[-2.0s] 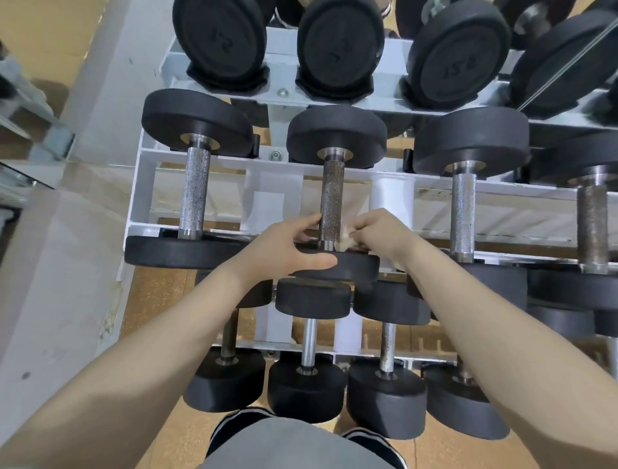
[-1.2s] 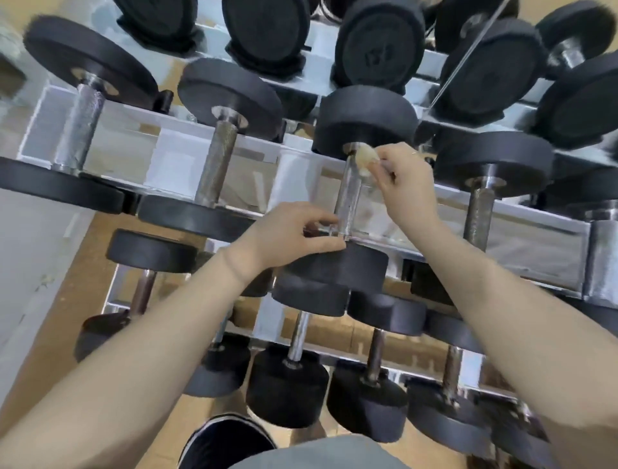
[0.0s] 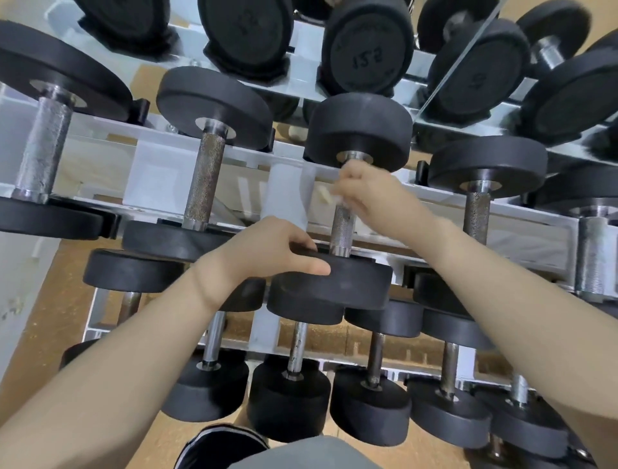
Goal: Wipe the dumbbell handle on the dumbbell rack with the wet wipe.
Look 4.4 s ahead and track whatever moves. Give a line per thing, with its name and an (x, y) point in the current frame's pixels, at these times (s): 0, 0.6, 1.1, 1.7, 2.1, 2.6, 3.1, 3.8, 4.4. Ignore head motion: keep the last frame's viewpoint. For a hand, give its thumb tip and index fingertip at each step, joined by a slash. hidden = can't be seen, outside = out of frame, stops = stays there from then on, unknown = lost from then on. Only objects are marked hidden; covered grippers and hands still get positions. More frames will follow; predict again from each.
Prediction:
stained white wet wipe: (335, 193) (332, 178) (372, 167) (366, 192) (369, 192) (363, 194) (336, 181) (366, 213) (359, 238)
left hand: (330, 269)/(323, 259) (330, 266)/(318, 253) (336, 267)/(330, 240) (345, 269)/(330, 252) (339, 265)/(331, 251) (338, 268)/(328, 253) (329, 261)/(334, 254) (327, 262)/(333, 254) (330, 264)/(327, 257)
right hand: (347, 199)/(334, 198) (357, 179)/(336, 178) (378, 174)/(366, 163) (355, 199)/(358, 188) (361, 202)/(363, 189) (352, 204)/(347, 187) (341, 196)/(334, 180) (359, 213)/(360, 217) (360, 239)/(354, 241)

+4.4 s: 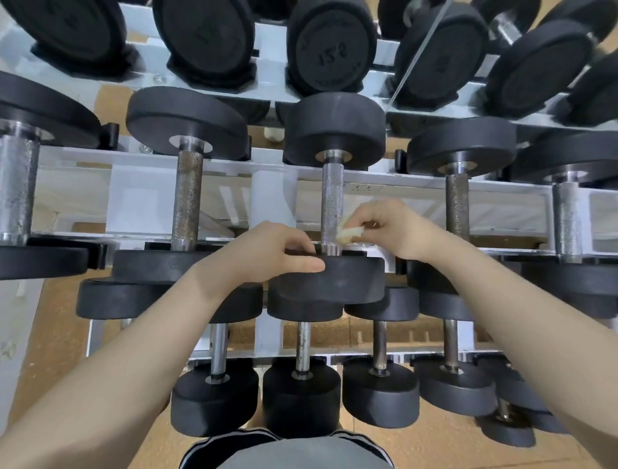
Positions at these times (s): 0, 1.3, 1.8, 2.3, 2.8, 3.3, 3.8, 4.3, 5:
stained white wet wipe: (349, 234) (476, 176) (459, 177) (458, 227) (451, 223) (458, 205) (466, 189) (466, 194) (474, 240)
left hand: (324, 264)/(320, 258) (510, 271)/(466, 261) (485, 266)/(463, 259) (481, 263)/(464, 258) (480, 264)/(472, 260) (478, 265)/(467, 260) (472, 264)/(465, 259) (464, 265)/(478, 258) (465, 267)/(469, 257)
right hand: (350, 236)/(344, 238) (484, 176)/(478, 175) (470, 180)/(451, 176) (464, 230)/(460, 227) (460, 230)/(452, 232) (465, 210)/(462, 213) (469, 194)/(468, 195) (459, 210)/(463, 198) (470, 244)/(479, 244)

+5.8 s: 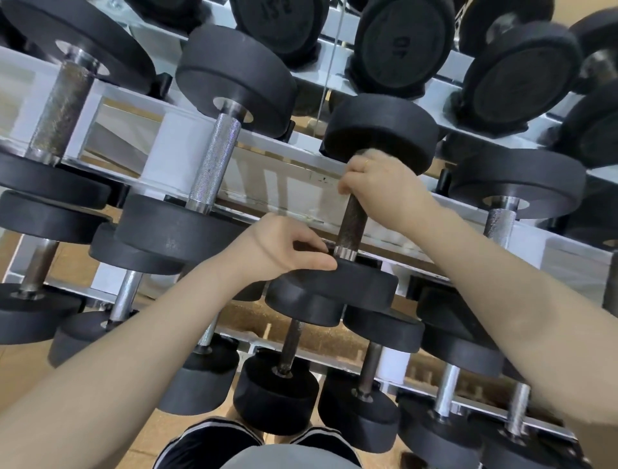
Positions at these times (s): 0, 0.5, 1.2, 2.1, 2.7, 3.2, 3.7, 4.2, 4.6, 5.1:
stained white wet wipe: (348, 181) (342, 185) (335, 191) (382, 198) (367, 248) (374, 236) (470, 296) (554, 289) (572, 278) (535, 271)
left hand: (337, 261)/(331, 254) (336, 259)/(331, 250) (334, 261)/(328, 251) (328, 262)/(328, 252) (329, 258)/(333, 255) (342, 255)/(349, 231) (463, 278)/(456, 282) (529, 267)/(548, 282) (562, 267)/(564, 277) (509, 263)/(514, 283)
right hand: (361, 193)/(345, 189) (356, 184)/(343, 183) (347, 203)/(337, 206) (385, 207)/(375, 184) (370, 257)/(359, 241) (388, 251)/(380, 232) (478, 280)/(496, 282) (601, 268)/(617, 277) (592, 278)/(593, 264) (561, 255)/(553, 254)

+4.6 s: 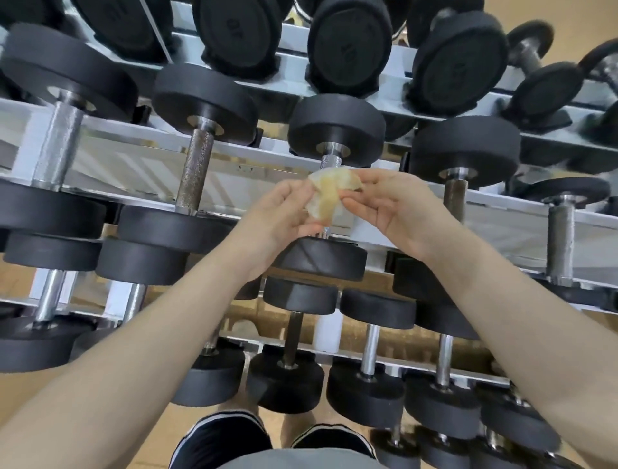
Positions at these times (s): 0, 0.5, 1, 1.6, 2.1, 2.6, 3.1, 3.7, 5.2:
stained white wet wipe: (330, 191) (315, 194) (328, 184) (324, 197) (343, 194) (314, 182) (328, 178) (322, 176) (326, 203)
left hand: (315, 182)/(322, 191) (294, 191)/(276, 202) (294, 170)/(276, 181) (306, 185)/(312, 185) (303, 177)/(300, 156) (299, 199)/(304, 197) (301, 242)/(306, 230) (302, 241)/(305, 236) (302, 242)/(304, 235)
right hand: (353, 190)/(341, 176) (346, 180)/(334, 179) (362, 161)/(351, 165) (348, 175)/(357, 166) (365, 182)/(355, 176) (308, 157)/(311, 178) (326, 153)/(324, 160) (317, 152)/(330, 157) (310, 219)/(321, 218)

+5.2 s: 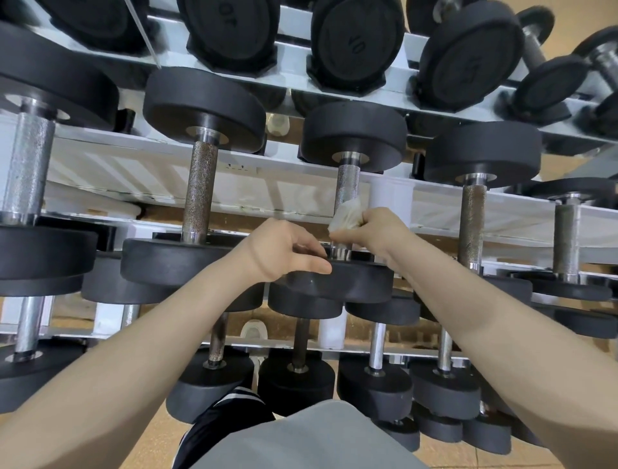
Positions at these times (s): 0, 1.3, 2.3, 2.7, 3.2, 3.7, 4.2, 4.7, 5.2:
stained white wet wipe: (347, 217) (344, 221) (337, 217) (360, 172) (330, 210) (327, 245) (344, 215) (360, 187) (359, 177)
right hand: (330, 235)/(342, 233) (339, 209)/(348, 189) (330, 198)/(344, 186) (370, 181)/(361, 157) (358, 226)/(336, 215) (347, 242)/(331, 243) (327, 239)/(321, 242) (357, 189)/(349, 173) (367, 184)/(366, 179)

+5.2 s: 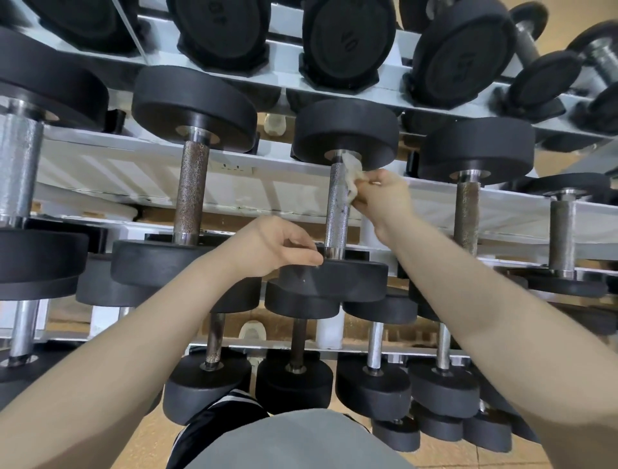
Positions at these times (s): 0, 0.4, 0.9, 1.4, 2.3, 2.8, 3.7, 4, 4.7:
stained white wet wipe: (351, 176) (345, 188) (329, 237) (468, 277) (518, 252) (471, 209) (466, 252) (475, 189) (477, 219)
left hand: (323, 256)/(322, 258) (322, 256)/(320, 256) (326, 249)/(323, 247) (458, 259)/(457, 271) (480, 238)/(478, 229) (488, 264)/(469, 270) (464, 282)/(474, 272) (476, 285)/(461, 272) (484, 285)/(466, 271)
right hand: (360, 183)/(359, 178) (363, 194)/(358, 190) (339, 228)/(327, 229) (465, 265)/(458, 248) (534, 232)/(518, 228) (470, 195)/(467, 193) (478, 250)/(457, 249) (489, 192)/(471, 182) (474, 223)/(473, 229)

